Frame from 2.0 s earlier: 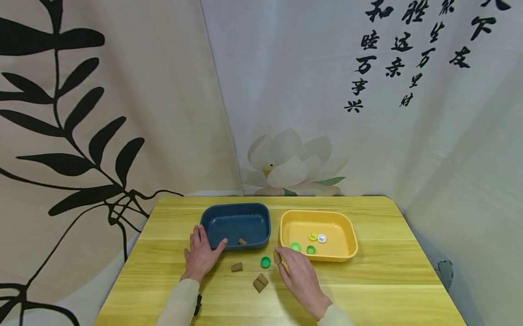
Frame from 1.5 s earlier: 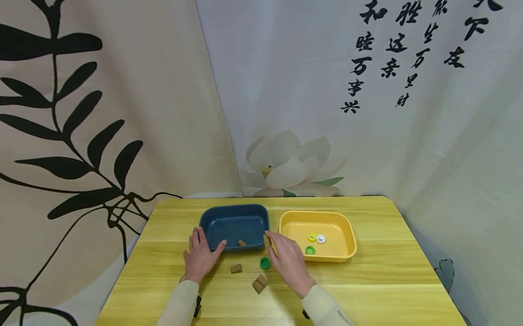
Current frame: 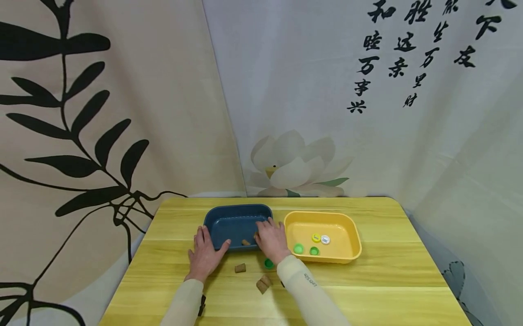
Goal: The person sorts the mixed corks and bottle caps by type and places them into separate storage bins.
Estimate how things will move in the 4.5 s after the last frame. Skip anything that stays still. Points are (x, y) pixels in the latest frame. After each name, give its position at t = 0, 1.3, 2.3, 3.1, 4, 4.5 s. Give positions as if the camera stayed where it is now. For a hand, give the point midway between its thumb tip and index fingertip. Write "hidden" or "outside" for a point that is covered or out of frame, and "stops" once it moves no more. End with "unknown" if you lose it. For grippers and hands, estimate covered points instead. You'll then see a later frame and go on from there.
brown cork: (266, 281) hidden hidden (268, 283) (270, 266) (263, 246)
right hand: (251, 230) (249, 272) (258, 285) (264, 282) (264, 266) (258, 246)

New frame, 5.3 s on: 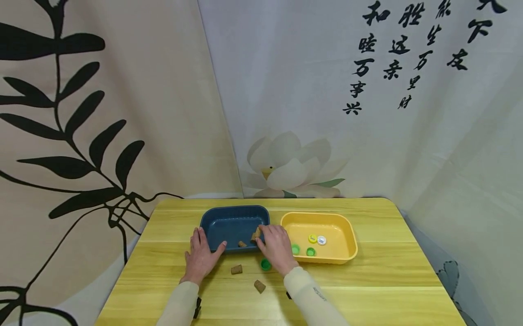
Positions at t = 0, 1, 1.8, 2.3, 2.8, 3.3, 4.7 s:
brown cork: (260, 286) (260, 286) (260, 286) hidden hidden hidden (258, 256)
right hand: (253, 232) (258, 240) (255, 265) (249, 280) (250, 283) (256, 286) (253, 256)

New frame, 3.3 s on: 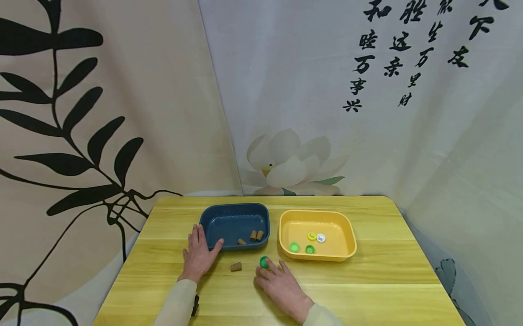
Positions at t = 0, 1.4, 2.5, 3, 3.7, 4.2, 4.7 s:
brown cork: hidden (258, 254) (247, 229) (233, 219) stops
right hand: (255, 283) (253, 254) (241, 228) (244, 230) (253, 241) (261, 249) (268, 254)

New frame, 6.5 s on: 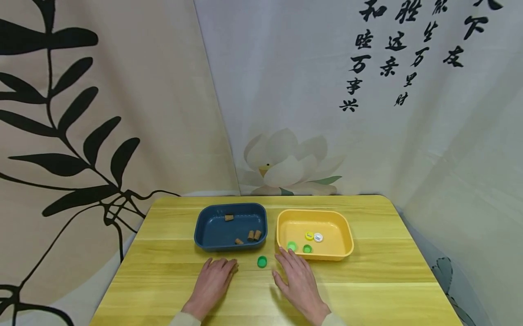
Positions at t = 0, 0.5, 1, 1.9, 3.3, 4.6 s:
brown cork: (235, 268) (232, 250) (227, 229) (227, 228) (226, 235) (226, 235)
left hand: (231, 266) (227, 251) (222, 231) (223, 227) (223, 233) (216, 249)

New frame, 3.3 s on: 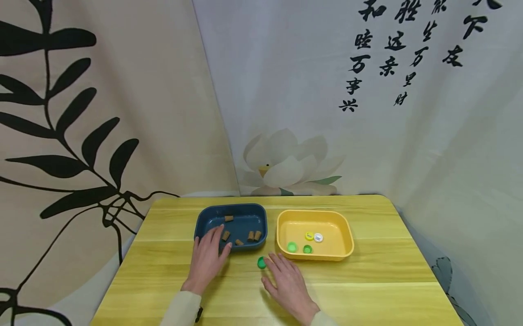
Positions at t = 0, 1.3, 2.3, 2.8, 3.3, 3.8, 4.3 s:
dark green bottle cap: (261, 263) (264, 262) (266, 277) (278, 279) (294, 269) (307, 249) (304, 234)
left hand: (223, 234) (216, 250) (222, 249) (246, 249) (270, 257) (284, 262) unknown
right hand: (259, 267) (254, 268) (261, 276) (273, 280) (287, 270) (301, 249) (296, 234)

